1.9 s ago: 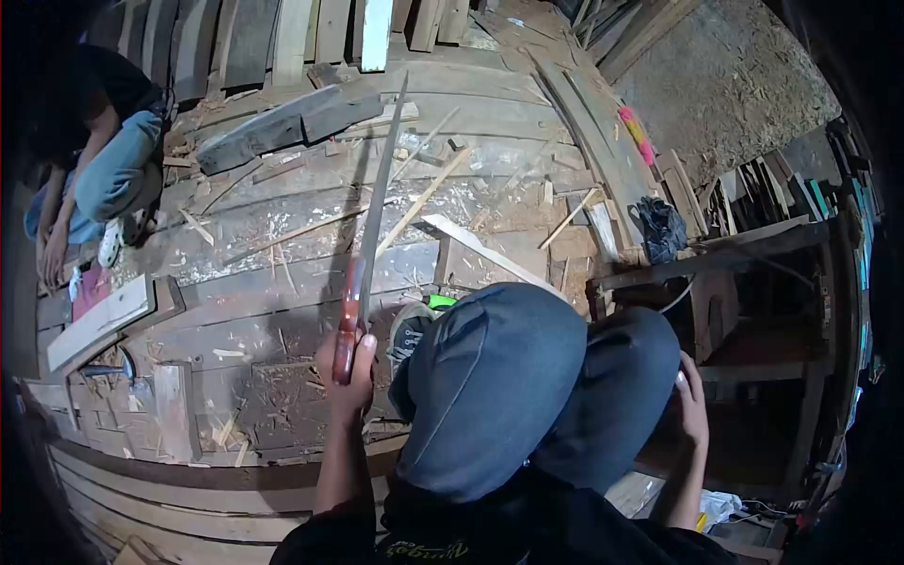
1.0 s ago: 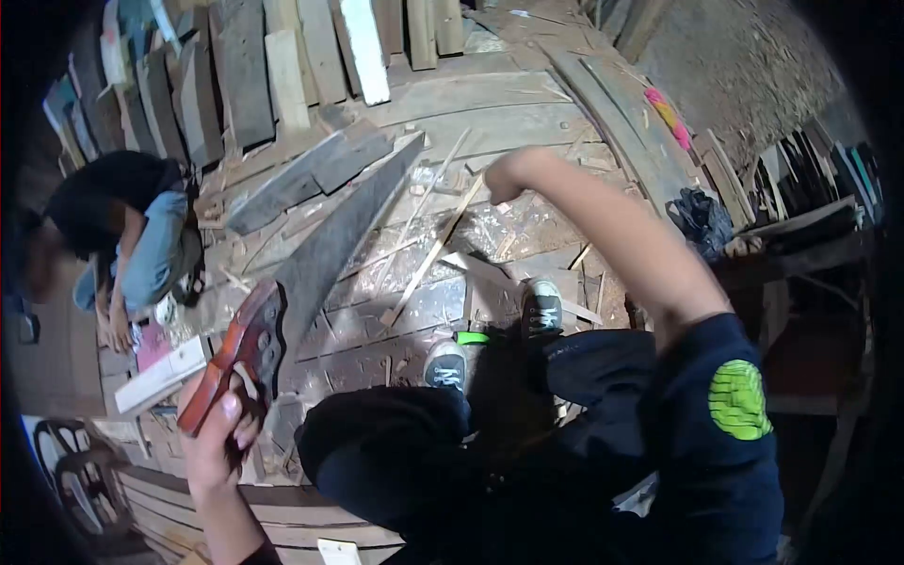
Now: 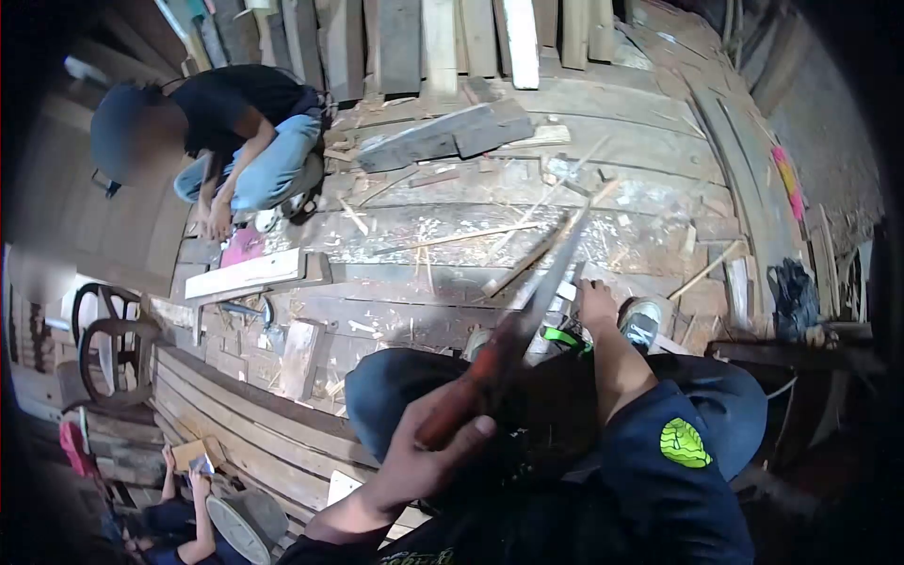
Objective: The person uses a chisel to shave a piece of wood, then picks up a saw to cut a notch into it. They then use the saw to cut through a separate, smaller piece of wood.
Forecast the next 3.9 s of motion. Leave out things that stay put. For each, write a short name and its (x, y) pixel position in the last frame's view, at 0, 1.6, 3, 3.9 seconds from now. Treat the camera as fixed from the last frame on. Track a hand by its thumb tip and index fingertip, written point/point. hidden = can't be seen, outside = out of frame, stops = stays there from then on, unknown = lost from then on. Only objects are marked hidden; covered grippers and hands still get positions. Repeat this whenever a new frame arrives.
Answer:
hand saw with red-brown handle: (520, 328) (542, 289) hidden (564, 313)
left hand: (487, 416)/(483, 404) (516, 378)/(504, 372) unknown
right hand: (585, 300)/(582, 285) (699, 170)/(701, 164) unknown

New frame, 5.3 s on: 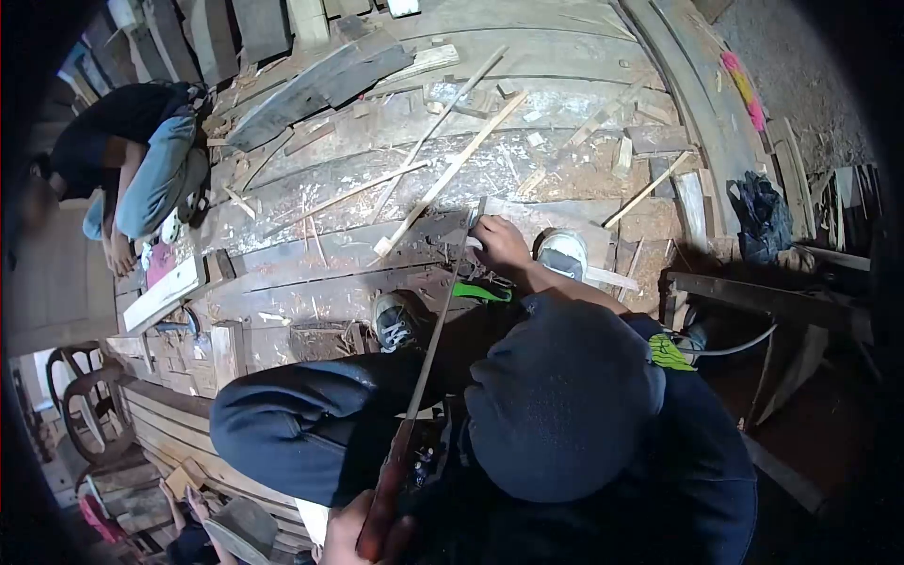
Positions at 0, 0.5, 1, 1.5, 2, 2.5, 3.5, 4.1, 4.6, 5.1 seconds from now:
hand saw with red-brown handle: (420, 388) (437, 388) (420, 379) (411, 375) (415, 355) (417, 359) (415, 359) (423, 341) (421, 337) (415, 347)
thin pale wood strip: (542, 261) (539, 259) (545, 259) (556, 262) (560, 264) stops
left hand: (405, 516)/(393, 501) (431, 521)/(418, 510) (394, 513)/(389, 502) (379, 501)/(371, 495) (392, 472)/(382, 464) (395, 477)/(388, 463) (393, 473)/(389, 457) (403, 461)/(399, 435) (404, 448)/(402, 435) (395, 460)/(392, 443)

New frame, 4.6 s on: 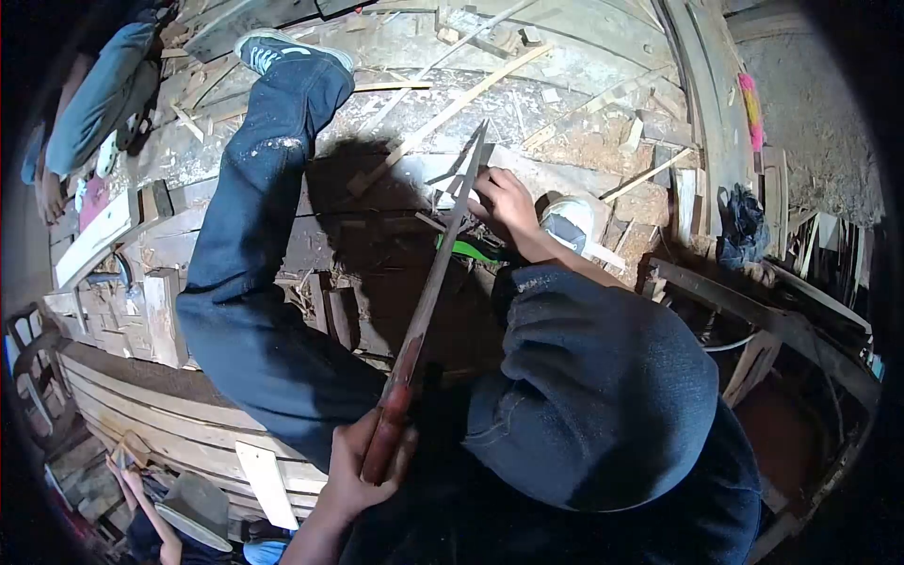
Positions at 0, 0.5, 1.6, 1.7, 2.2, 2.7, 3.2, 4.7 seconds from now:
hand saw with red-brown handle: (424, 308) (418, 321) (423, 318) (416, 334) (410, 342) (414, 336) (429, 327) (434, 308)
left hand: (407, 448)/(403, 431) (398, 463)/(392, 443) (404, 475)/(392, 442) (400, 486)/(387, 455) (401, 486)/(388, 451) (399, 479)/(388, 458) (436, 453)/(420, 422) (427, 453)/(414, 433)

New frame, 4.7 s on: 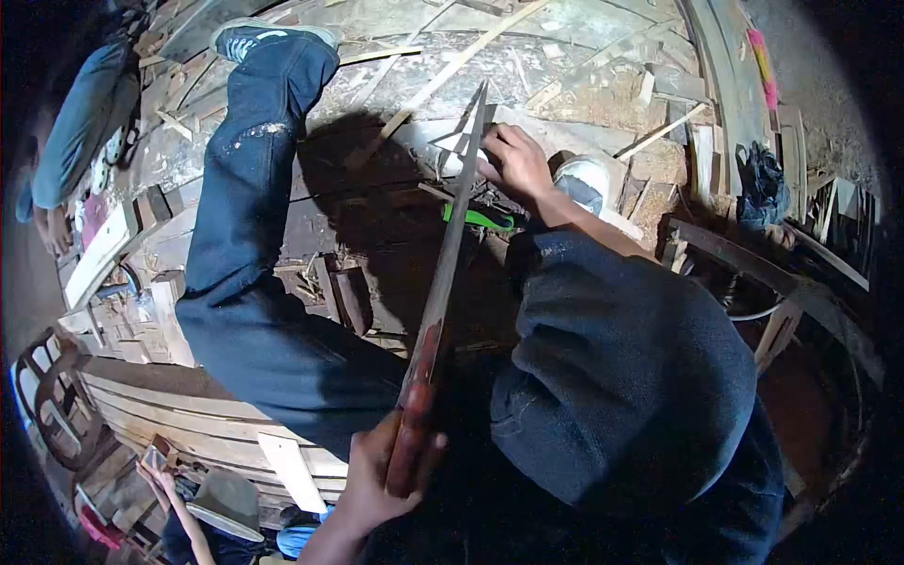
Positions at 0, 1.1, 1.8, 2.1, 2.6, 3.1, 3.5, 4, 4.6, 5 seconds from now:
hand saw with red-brown handle: (439, 290) (419, 311) (355, 260) (402, 306) (418, 330) (379, 324) (432, 340) (419, 332) (448, 322) (443, 341)
left hand: (440, 446)/(425, 426) (407, 471)/(393, 459) (359, 472)/(354, 450) (375, 501)/(363, 475) outside/(360, 505) (318, 503)/(279, 432) outside/(295, 462) (376, 542)/(305, 444) (414, 513)/(398, 438) (423, 547)/(395, 493)

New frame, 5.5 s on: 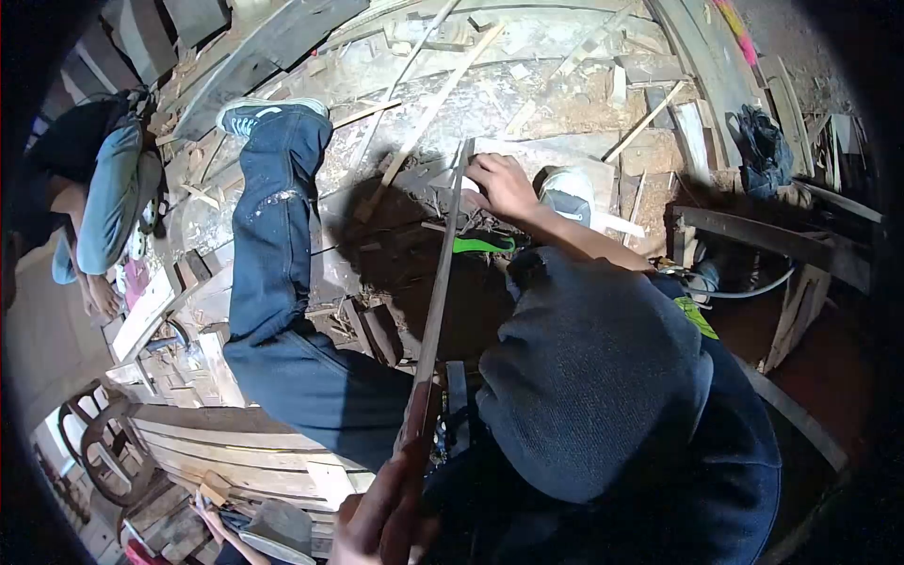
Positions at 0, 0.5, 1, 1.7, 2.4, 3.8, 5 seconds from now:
hand saw with red-brown handle: (429, 346) (424, 356) (424, 361) (428, 349) (417, 381) (429, 304) (448, 262)
thin pale wood strip: (547, 205) (546, 206) (544, 208) (543, 208) (540, 211) (549, 166) (564, 158)
left hand: (415, 514)/(398, 457) (415, 525)/(391, 457) (419, 518)/(406, 468) (443, 507)/(413, 432) (423, 524)/(390, 467) (430, 425)/(400, 370) (449, 374)/(422, 318)
right hand: (465, 192)/(465, 173) (465, 192)/(464, 173) (467, 192)/(466, 173) (467, 193)/(468, 171) (465, 189)/(471, 170) (474, 147)/(473, 133) (472, 143)/(477, 125)

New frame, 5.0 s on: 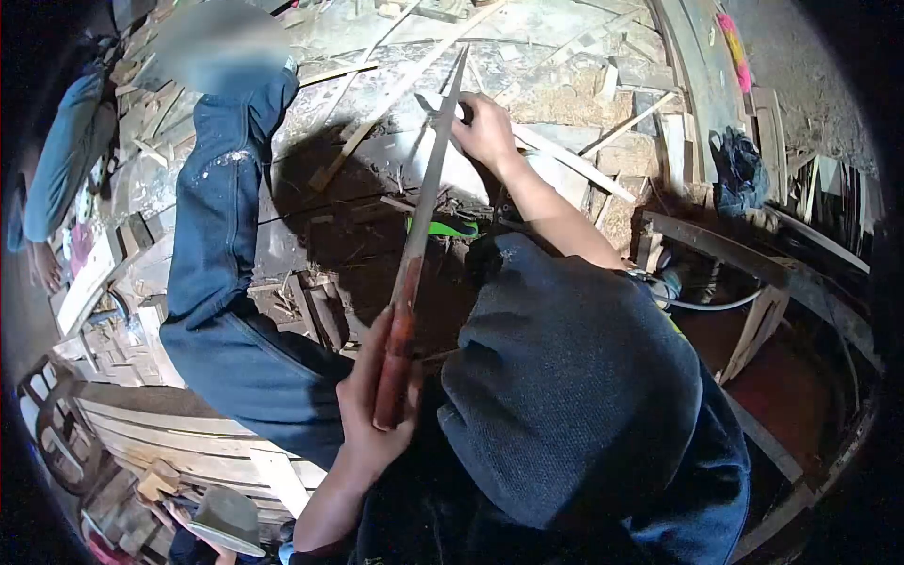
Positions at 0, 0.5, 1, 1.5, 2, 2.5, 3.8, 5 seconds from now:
hand saw with red-brown handle: (417, 247) (416, 251) (407, 251) (400, 214) (420, 223) (427, 229) (416, 247) (414, 241)
left hand: (410, 373)/(383, 310) (410, 377)/(379, 315) (385, 366)/(364, 323) (342, 349)/(325, 316) (388, 359)/(364, 310) (419, 363)/(388, 305) (417, 377)/(390, 313) (416, 366)/(389, 303)

